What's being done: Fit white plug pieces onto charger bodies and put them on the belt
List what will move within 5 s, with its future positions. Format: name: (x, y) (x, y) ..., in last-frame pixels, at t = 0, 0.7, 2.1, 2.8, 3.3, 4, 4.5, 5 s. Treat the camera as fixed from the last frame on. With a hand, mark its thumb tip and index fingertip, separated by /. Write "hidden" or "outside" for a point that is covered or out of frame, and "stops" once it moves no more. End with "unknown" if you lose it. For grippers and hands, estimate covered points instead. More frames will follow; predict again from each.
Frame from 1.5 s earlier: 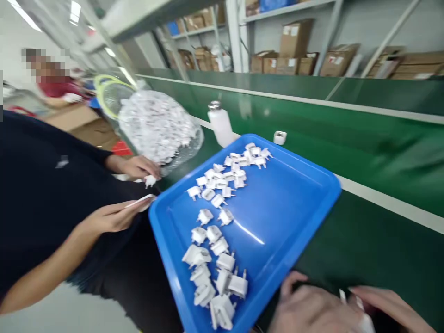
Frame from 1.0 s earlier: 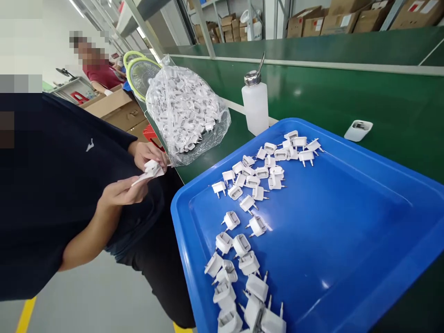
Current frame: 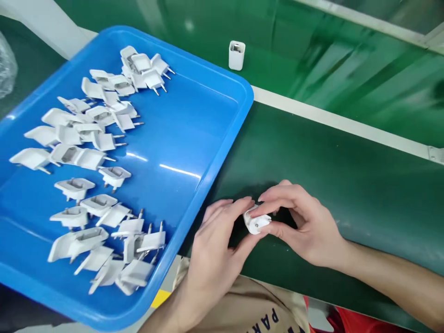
white charger with plug top: (256, 220) (250, 237) outside hidden hidden hidden hidden hidden
white charger body: (237, 55) (237, 55) (237, 55) (280, 194) (274, 196) (266, 198) (261, 207) (264, 208)
white two-pin plug piece: (152, 241) (152, 241) (152, 241) (152, 241) (150, 244) (251, 220) (257, 224) (257, 226)
right hand: (259, 225)/(262, 205) (263, 228)/(262, 216) (396, 103)/(420, 76) unknown

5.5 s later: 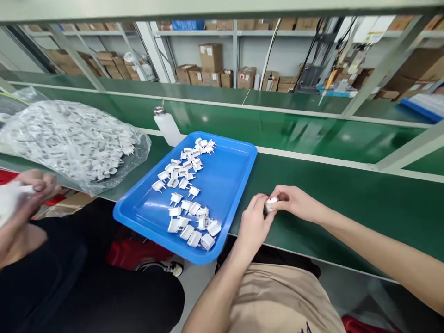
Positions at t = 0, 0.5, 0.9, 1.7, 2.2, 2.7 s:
white charger body: (267, 208) (268, 193) (273, 202) (280, 222) (276, 226) (279, 224)
white two-pin plug piece: (272, 201) (278, 202) (278, 190) (274, 207) (270, 205) (271, 204)
right hand: (268, 204)/(271, 204) (270, 197)/(276, 198) (278, 181)/(280, 188) (274, 203)/(273, 202) stops

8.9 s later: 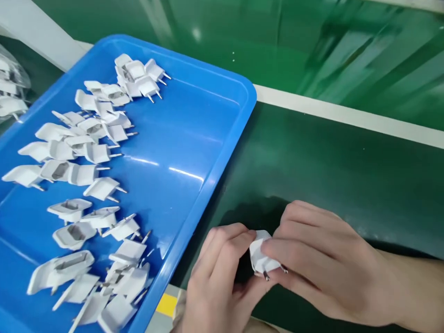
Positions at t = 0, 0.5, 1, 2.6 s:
white charger body: (255, 255) (261, 259) (270, 262) outside
white two-pin plug piece: (264, 253) (267, 253) (276, 258) outside
right hand: (274, 257)/(265, 262) (277, 253)/(278, 278) (283, 259)/(303, 300) outside

